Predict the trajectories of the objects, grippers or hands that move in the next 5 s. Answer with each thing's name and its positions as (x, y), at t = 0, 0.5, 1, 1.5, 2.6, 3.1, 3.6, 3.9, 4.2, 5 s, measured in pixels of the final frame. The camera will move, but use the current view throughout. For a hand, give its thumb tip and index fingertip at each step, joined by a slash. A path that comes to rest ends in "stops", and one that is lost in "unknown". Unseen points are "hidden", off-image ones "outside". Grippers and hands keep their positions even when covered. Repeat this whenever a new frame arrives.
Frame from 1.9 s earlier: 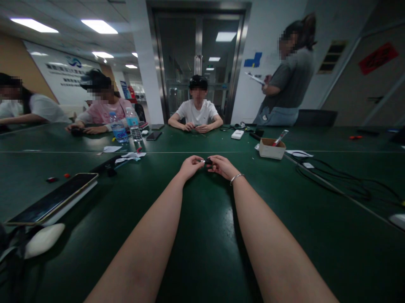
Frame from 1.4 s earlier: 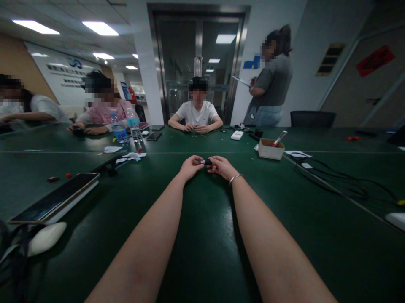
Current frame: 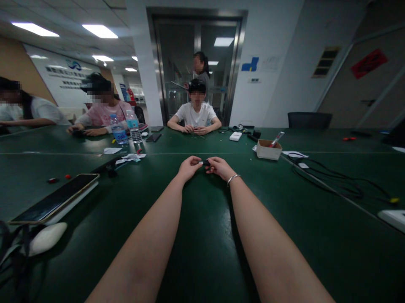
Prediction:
left hand: (202, 164)/(201, 161) (201, 163)/(200, 162) (202, 165)/(201, 163) (202, 164)/(201, 162) (201, 164)/(200, 162) (200, 159)/(199, 167) (198, 158)/(198, 167) stops

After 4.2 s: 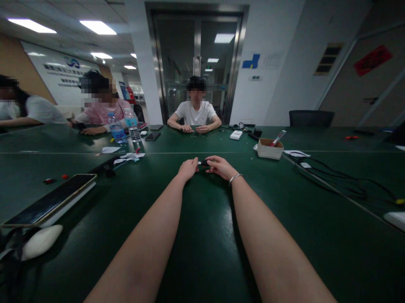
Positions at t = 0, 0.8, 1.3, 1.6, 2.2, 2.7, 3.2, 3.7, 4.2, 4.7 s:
left hand: (198, 157)/(198, 169) (197, 157)/(197, 169) (199, 157)/(198, 169) (199, 157)/(197, 168) (198, 157)/(198, 166) (199, 158)/(199, 164) (199, 160)/(200, 161) stops

